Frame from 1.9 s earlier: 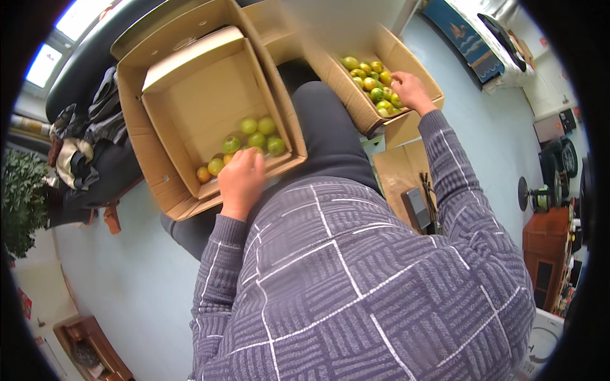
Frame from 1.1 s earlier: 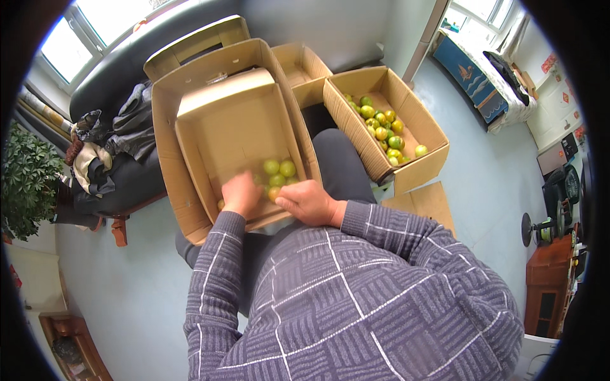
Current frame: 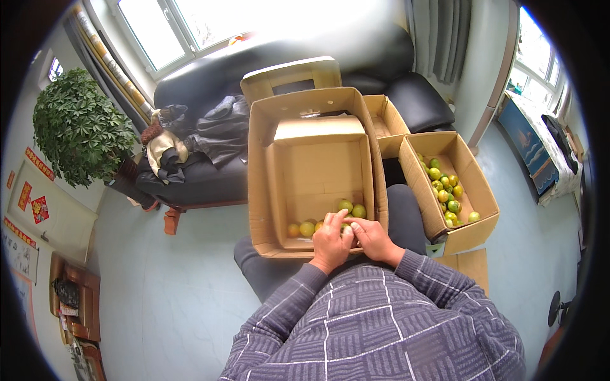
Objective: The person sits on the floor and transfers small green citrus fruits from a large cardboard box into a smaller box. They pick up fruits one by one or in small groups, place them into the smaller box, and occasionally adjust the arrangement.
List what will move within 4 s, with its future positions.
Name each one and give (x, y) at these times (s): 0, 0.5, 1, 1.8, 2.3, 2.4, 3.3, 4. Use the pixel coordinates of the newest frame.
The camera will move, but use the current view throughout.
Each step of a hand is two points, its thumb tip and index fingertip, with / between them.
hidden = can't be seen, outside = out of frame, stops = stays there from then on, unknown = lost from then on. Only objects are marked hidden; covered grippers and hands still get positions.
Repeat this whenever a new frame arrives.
pale green citrus fruit: (346, 230) (361, 230) hidden hidden hidden hidden hidden hidden
yellow citrus fruit: hidden hidden hidden hidden hidden hidden (334, 220) (351, 235)
left hand: (349, 225)/(344, 211) (359, 241)/(357, 215) (353, 226)/(344, 238) (383, 267)/(387, 232) (368, 245)/(371, 209) (350, 213)/(344, 188) (348, 220)/(342, 217) (364, 231)/(343, 205)
right hand: (352, 226)/(345, 222) (350, 233)/(348, 218) (457, 188)/(458, 190) (357, 228)/(342, 230) (362, 220)/(343, 211) (372, 207)/(360, 205) (355, 231)/(351, 229) (346, 244)/(348, 228)

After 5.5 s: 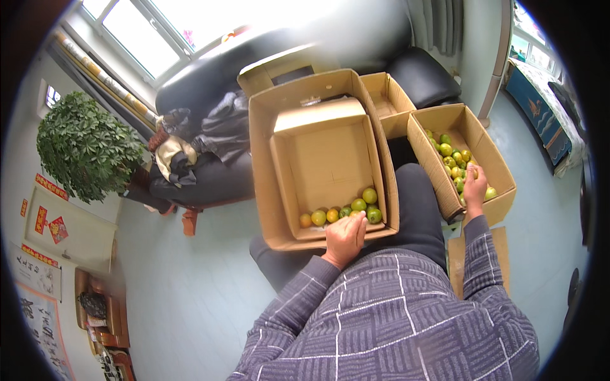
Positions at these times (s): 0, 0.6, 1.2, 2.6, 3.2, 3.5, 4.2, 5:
yellow-green citrus fruit: (355, 215) (355, 215) hidden (357, 221) (463, 186) hidden hidden hidden
yellow-green citrus fruit: (318, 218) (318, 218) (318, 218) (318, 218) (318, 218) (318, 218) (318, 218) (331, 202)
left hand: (365, 219)/(364, 213) (373, 225)/(365, 230) (359, 220)/(353, 209) (363, 222)/(352, 192) (363, 219)/(358, 209) (362, 219)/(356, 210) (317, 227)/(318, 222) (330, 202)/(332, 192)
right hand: (467, 164)/(468, 163) (397, 190)/(395, 203) (369, 207)/(372, 223) (352, 236)/(353, 211) (459, 173)/(465, 164) (469, 189)/(473, 177) (403, 187)/(400, 198) (367, 215)/(371, 221)

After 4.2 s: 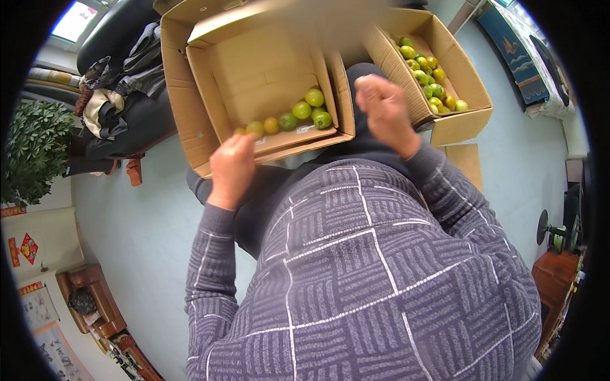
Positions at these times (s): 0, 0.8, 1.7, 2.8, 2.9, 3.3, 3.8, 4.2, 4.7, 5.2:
yellow-green citrus fruit: (254, 130) (268, 111) (312, 115) (413, 75) (431, 80) hidden hidden hidden hidden hidden
yellow-orange citrus fruit: (272, 125) (272, 125) (272, 125) (272, 125) (272, 125) (272, 125) (272, 125) (272, 125) (282, 118) (295, 131)
left hand: (254, 143)/(254, 137) (265, 111)/(268, 100) (298, 102)/(292, 93) (287, 118)/(288, 114) (290, 119)/(290, 116) (310, 128)/(307, 125) (241, 130)/(240, 133) (325, 127)/(315, 116) (293, 118)/(293, 109) (291, 111)/(297, 123)
right hand: (358, 84)/(355, 98) (313, 121)/(319, 128) (313, 132)/(303, 111) (415, 67)/(414, 65) (426, 73)/(431, 71) (422, 81)/(423, 87) (428, 84)/(428, 82) (429, 86)/(429, 82) (373, 87)/(366, 80) (302, 127)/(302, 117)

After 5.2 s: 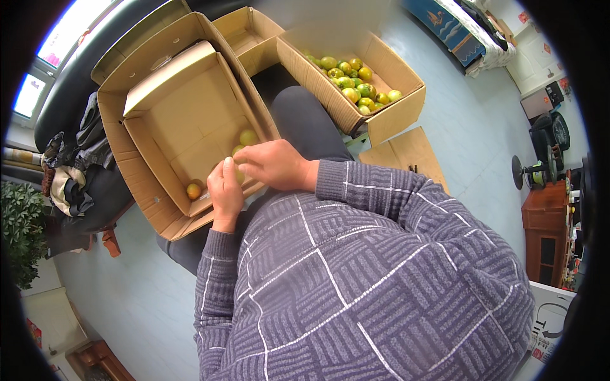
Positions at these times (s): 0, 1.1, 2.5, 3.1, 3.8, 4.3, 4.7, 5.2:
green citrus fruit: hidden hidden (221, 163) (230, 168) (253, 168) (248, 161) (333, 72) hidden
left hand: (228, 157)/(238, 167) (251, 165)/(245, 164) (223, 161)/(222, 153) (242, 154)/(240, 161) (241, 159)/(237, 148) (235, 168)/(236, 161) (228, 171)/(225, 160) (272, 176)/(229, 133)
right hand: (241, 171)/(240, 161) (325, 82)/(324, 75) (254, 161)/(245, 150) (255, 165)/(243, 153) (254, 181)/(248, 161) (250, 174)/(240, 149) (322, 76)/(333, 59) (272, 133)/(260, 115)

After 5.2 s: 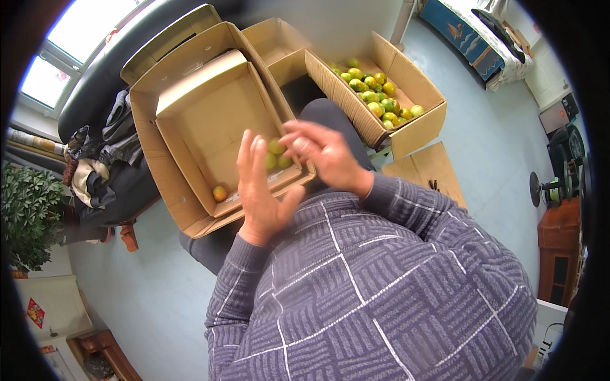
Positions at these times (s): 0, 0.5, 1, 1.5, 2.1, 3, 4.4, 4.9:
orange citrus fruit: (220, 193) (220, 193) hidden hidden (250, 171) (270, 180) hidden hidden
left hand: (300, 183)/(262, 140) (329, 194)/(288, 137) (241, 176)/(229, 163) (232, 190)/(229, 191) (263, 169)/(257, 160) (260, 165)/(269, 168) (253, 172)/(255, 171) (263, 175)/(254, 173)
right hand: (301, 143)/(290, 125) (285, 160)/(258, 166) (266, 164)/(253, 141) (269, 185)/(256, 164) (271, 179)/(261, 161) (272, 193)/(258, 165) (350, 91)/(350, 79) (269, 171)/(259, 162)

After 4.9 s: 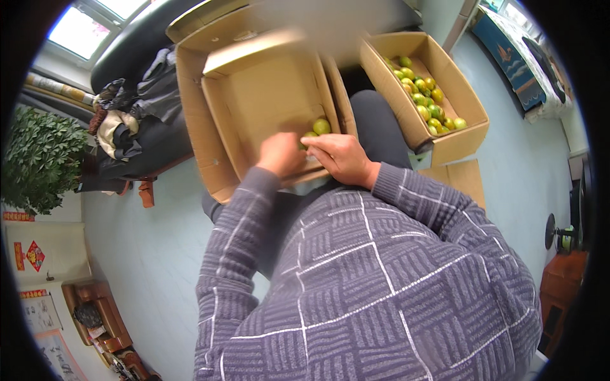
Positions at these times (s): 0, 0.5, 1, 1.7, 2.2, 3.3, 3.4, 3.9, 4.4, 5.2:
dark green citrus fruit: hidden (291, 139) (293, 150) (314, 156) (321, 159) (421, 101) (420, 101) hidden hidden hidden
light green citrus fruit: (321, 127) (321, 127) (321, 127) (321, 127) (321, 127) (321, 127) (321, 127) (321, 127) (315, 138) (305, 156)
left hand: (301, 154)/(292, 150) (291, 139)/(292, 130) (309, 142)/(306, 148) (307, 140)/(309, 142) (313, 145)/(309, 138) (297, 148)/(297, 142) (289, 150)/(291, 140) (281, 150)/(268, 131) (298, 149)/(289, 135) (318, 154)/(312, 146)
right hand: (313, 149)/(304, 139) (318, 150)/(311, 142) (319, 149)/(312, 141) (310, 169)/(307, 144) (311, 171)/(318, 152) (416, 96)/(424, 88) (416, 96)/(425, 87) (326, 121)/(323, 108) (317, 133)/(321, 132) (314, 170)/(304, 144)

